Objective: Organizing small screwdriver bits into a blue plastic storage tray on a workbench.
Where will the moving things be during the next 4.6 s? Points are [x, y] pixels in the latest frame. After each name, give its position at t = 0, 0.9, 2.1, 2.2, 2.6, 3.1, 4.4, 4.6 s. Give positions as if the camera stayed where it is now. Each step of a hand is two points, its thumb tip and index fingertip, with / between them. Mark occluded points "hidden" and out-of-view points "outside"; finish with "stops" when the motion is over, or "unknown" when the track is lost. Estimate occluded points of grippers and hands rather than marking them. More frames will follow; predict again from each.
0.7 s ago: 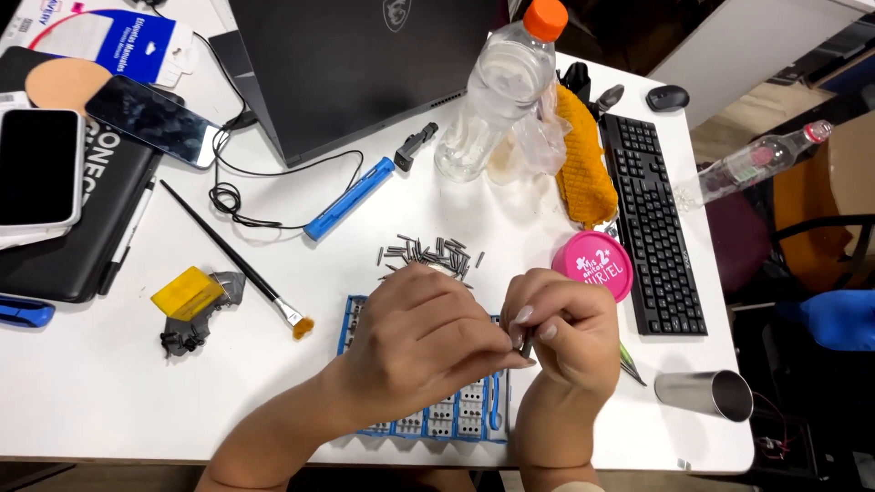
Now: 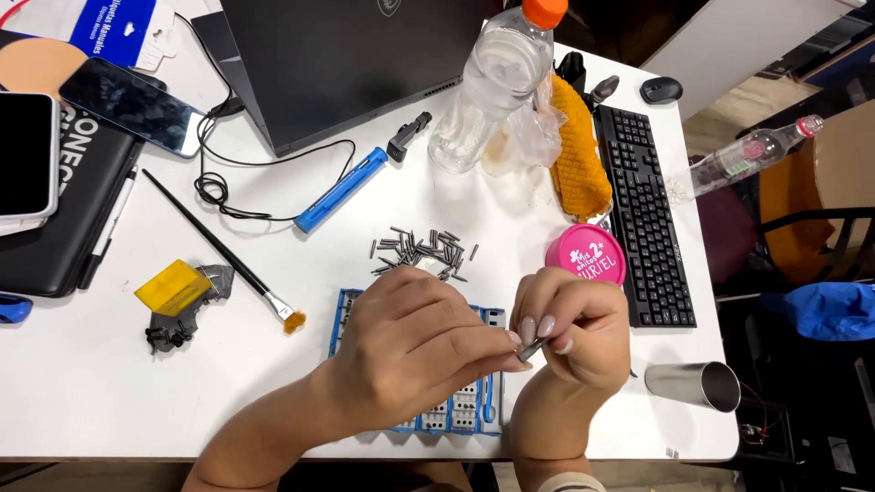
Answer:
small dark metal screwdriver bit: [533, 347] [529, 333] [518, 342] [520, 344] [523, 335] [482, 362] [368, 411] [371, 404]
left hand: [523, 351]/[503, 341] [499, 340]/[515, 319] [503, 335]/[506, 322] [508, 335]/[511, 330] [498, 319]/[511, 326] [380, 236]/[358, 258] [380, 264]/[380, 283] [379, 263]/[381, 282]
right hand: [556, 338]/[545, 336] [532, 338]/[540, 326] [522, 339]/[531, 326] [517, 338]/[528, 330] [532, 353]/[540, 335] [472, 368]/[501, 352] [368, 417]/[377, 414] [372, 409]/[381, 408]

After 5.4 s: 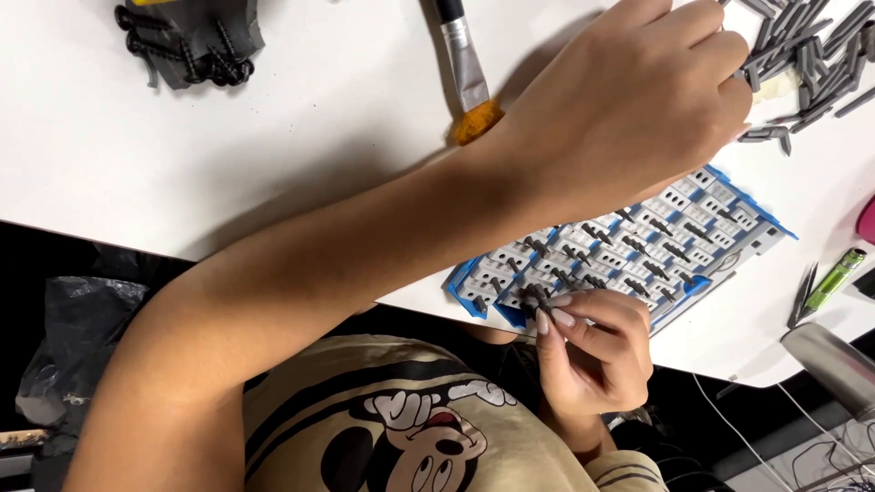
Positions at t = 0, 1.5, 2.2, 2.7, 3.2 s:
small dark metal screwdriver bit: [541, 303] [575, 323] [595, 330] [604, 357] [600, 354]
left hand: [693, 66]/[670, 133] [731, 115]/[669, 123] [731, 116]/[670, 122] [729, 117]/[663, 119] [734, 113]/[678, 111]
right hand: [541, 310]/[559, 324] [545, 309]/[614, 336] [600, 330]/[649, 331] [613, 359]/[669, 345] [609, 354]/[653, 337]

